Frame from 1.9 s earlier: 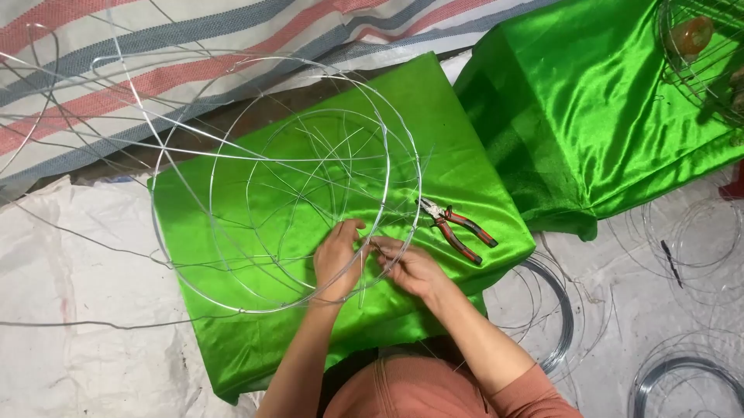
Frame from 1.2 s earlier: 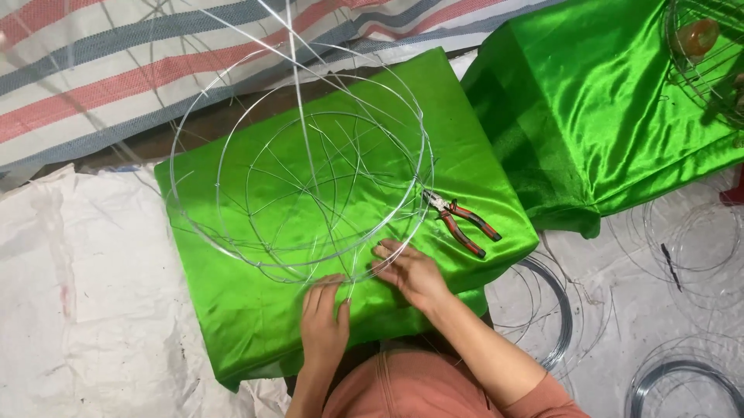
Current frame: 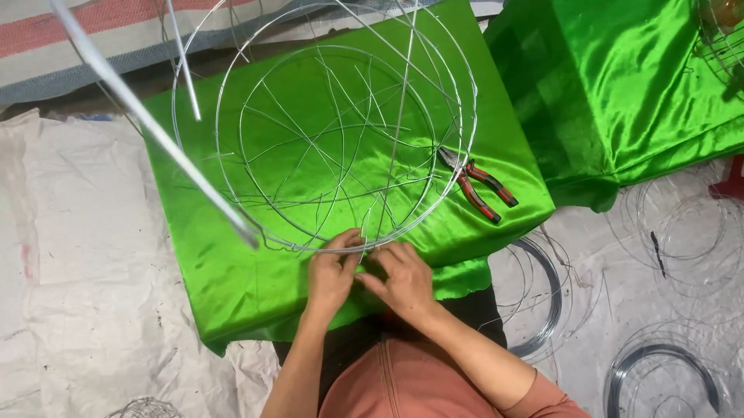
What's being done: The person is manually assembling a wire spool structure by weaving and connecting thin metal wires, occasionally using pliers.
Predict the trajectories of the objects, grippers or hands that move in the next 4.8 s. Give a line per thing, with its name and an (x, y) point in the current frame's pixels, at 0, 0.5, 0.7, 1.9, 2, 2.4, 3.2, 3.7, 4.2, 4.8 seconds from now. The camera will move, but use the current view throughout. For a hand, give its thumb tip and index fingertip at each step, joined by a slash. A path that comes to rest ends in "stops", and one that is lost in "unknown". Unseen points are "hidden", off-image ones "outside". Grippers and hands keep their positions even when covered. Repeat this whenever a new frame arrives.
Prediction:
left hand: (357, 255)/(360, 231) (361, 250)/(364, 246) (350, 251)/(359, 241) (359, 250)/(360, 250) (355, 256)/(358, 249) (284, 268)/(282, 236) (309, 231)/(310, 242) (297, 256)/(284, 237) (305, 240)/(285, 245) (301, 236)/(273, 246)
right hand: (361, 278)/(371, 261) (364, 269)/(374, 251) (370, 254)/(375, 243) (356, 246)/(361, 242) (359, 249)/(360, 242) (395, 264)/(388, 253) (370, 240)/(376, 235) (354, 286)/(341, 284) (319, 240)/(320, 235) (323, 240)/(323, 240)

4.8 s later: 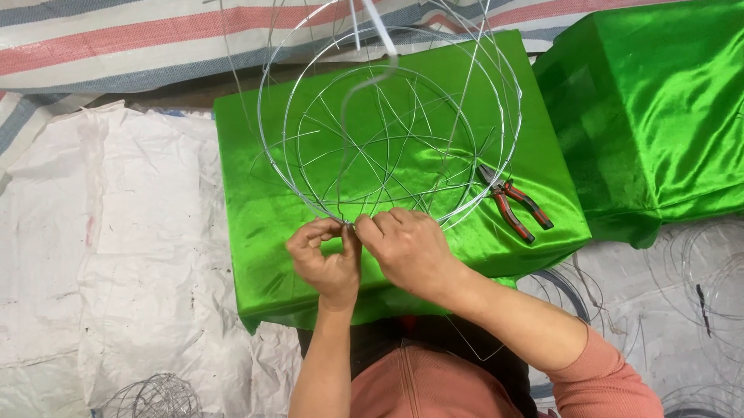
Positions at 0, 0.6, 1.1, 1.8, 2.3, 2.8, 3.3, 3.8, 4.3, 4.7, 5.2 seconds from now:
left hand: (348, 223)/(322, 228) (346, 218)/(347, 217) (287, 226)/(285, 202) (292, 229)/(298, 214) (270, 211)/(266, 195) (279, 209)/(278, 193) (287, 206)/(282, 187) (264, 188)/(280, 172) (274, 168)/(295, 186) (276, 169)/(289, 190) (265, 169)/(290, 177)
right hand: (368, 228)/(368, 228) (367, 231)/(364, 233) (365, 222)/(361, 221) (474, 228)/(468, 225) (469, 231)/(462, 227) (469, 234)/(463, 228) (467, 237)/(461, 232) (436, 268)/(425, 263) (348, 316)/(342, 314) (352, 316)/(348, 314) (359, 316)/(353, 314)

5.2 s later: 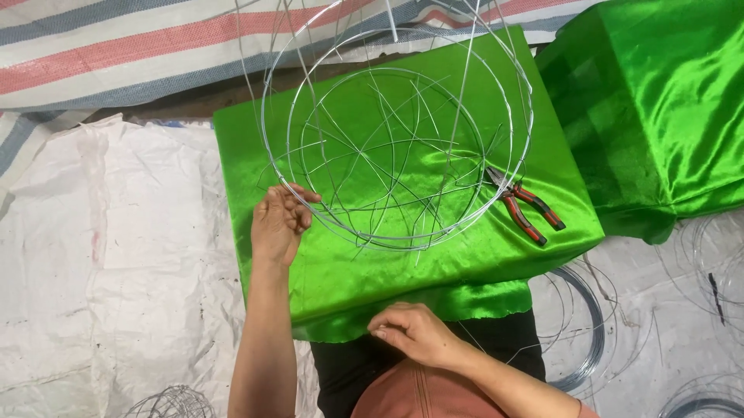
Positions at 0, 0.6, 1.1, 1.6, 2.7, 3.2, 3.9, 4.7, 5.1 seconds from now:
round wire cage frame: (395, 130) (393, 130) (393, 130) (393, 130) (398, 138) (387, 141) (386, 148) (387, 155) (387, 196)
long thin wire strand: hidden hidden hidden hidden hidden hidden hidden (410, 190) (440, 226)
left hand: (273, 186)/(298, 193) (338, 273)/(341, 268) (378, 283)/(379, 276) (449, 195)/(425, 127) (384, 127)/(388, 65) (377, 117)/(382, 71) (397, 121)/(392, 93) (426, 286)/(416, 266) (456, 331)/(453, 330)
right hand: (376, 332)/(369, 329) (459, 278)/(451, 273) (480, 279)/(469, 272) (520, 244)/(502, 238) (473, 57)/outside (529, 231)/(534, 228) (430, 179)/(435, 139) (411, 146)/(398, 150) (447, 186)/(425, 167)

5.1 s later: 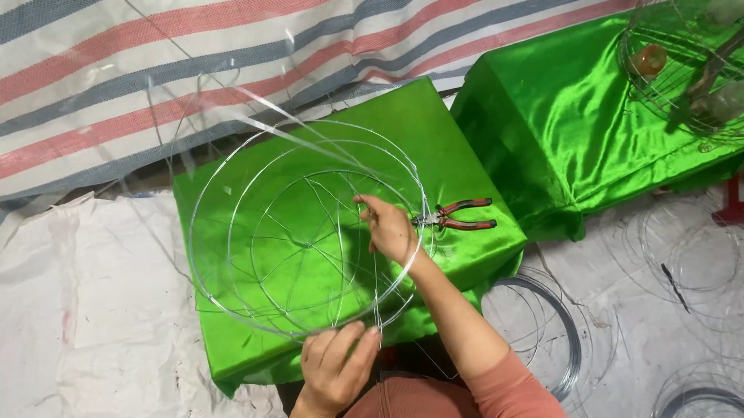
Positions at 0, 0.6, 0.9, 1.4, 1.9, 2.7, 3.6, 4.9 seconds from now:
round wire cage frame: (307, 226) (291, 203) (289, 201) (285, 203) (293, 213) (290, 219) stops
long thin wire strand: (374, 250) (357, 243) (400, 293) (453, 318) (341, 243) (221, 196) (245, 132) (310, 82)
left hand: (379, 335)/(373, 333) (330, 276)/(326, 272) (337, 271)/(334, 266) (332, 276)/(338, 268) (275, 333)/(307, 328) (273, 289)/(311, 292) (302, 279)/(340, 277) (314, 265)/(344, 265)
right hand: (375, 214)/(354, 200) (353, 204)/(341, 189) (412, 275)/(403, 265) (486, 292)/(476, 292) (368, 209)/(346, 187) (318, 122)/(169, 150) (164, 150)/outside outside/(223, 26)

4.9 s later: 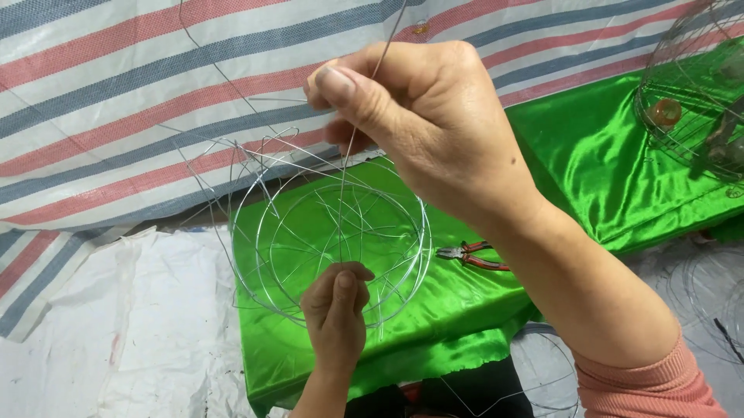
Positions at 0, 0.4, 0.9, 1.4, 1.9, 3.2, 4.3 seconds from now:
round wire cage frame: (330, 238) (330, 238) (330, 238) (327, 240) (323, 233) (345, 230) (330, 228)
long thin wire strand: (353, 134) (369, 144) (369, 164) (395, 171) (380, 225) (333, 242) (339, 228)
left hand: (346, 276)/(371, 280) (347, 281)/(374, 285) (354, 288)/(379, 294) (354, 329)/(356, 303) (365, 327)/(373, 309) (357, 290)/(350, 306) (356, 295)/(346, 277)
right hand: (323, 79)/(312, 105) (342, 57)/(291, 61) (352, 97)/(352, 84) (398, 117)/(392, 119) (371, 218)/(364, 211) (370, 284)/(373, 283) (350, 286)/(349, 264)

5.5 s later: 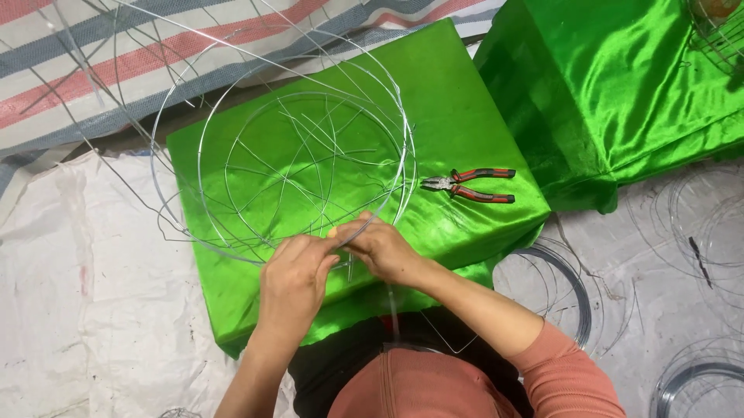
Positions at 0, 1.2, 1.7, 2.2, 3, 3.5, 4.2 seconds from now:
round wire cage frame: (288, 151) (285, 153) (282, 152) (278, 154) (260, 153) (268, 150) (262, 144)
long thin wire strand: (384, 273) (419, 247) (384, 245) (436, 217) (472, 210) (434, 206) (398, 297)
left hand: (339, 255)/(337, 243) (343, 252)/(340, 241) (347, 240)/(347, 230) (360, 230)/(360, 220) (344, 226)/(345, 219) (346, 229)/(341, 219) (342, 241)/(347, 222)
right hand: (340, 245)/(329, 243) (364, 227)/(367, 228) (381, 214)/(387, 216) (400, 240)/(402, 250) (505, 173)/(490, 189) (404, 228)/(377, 224) (355, 304)/(347, 279)

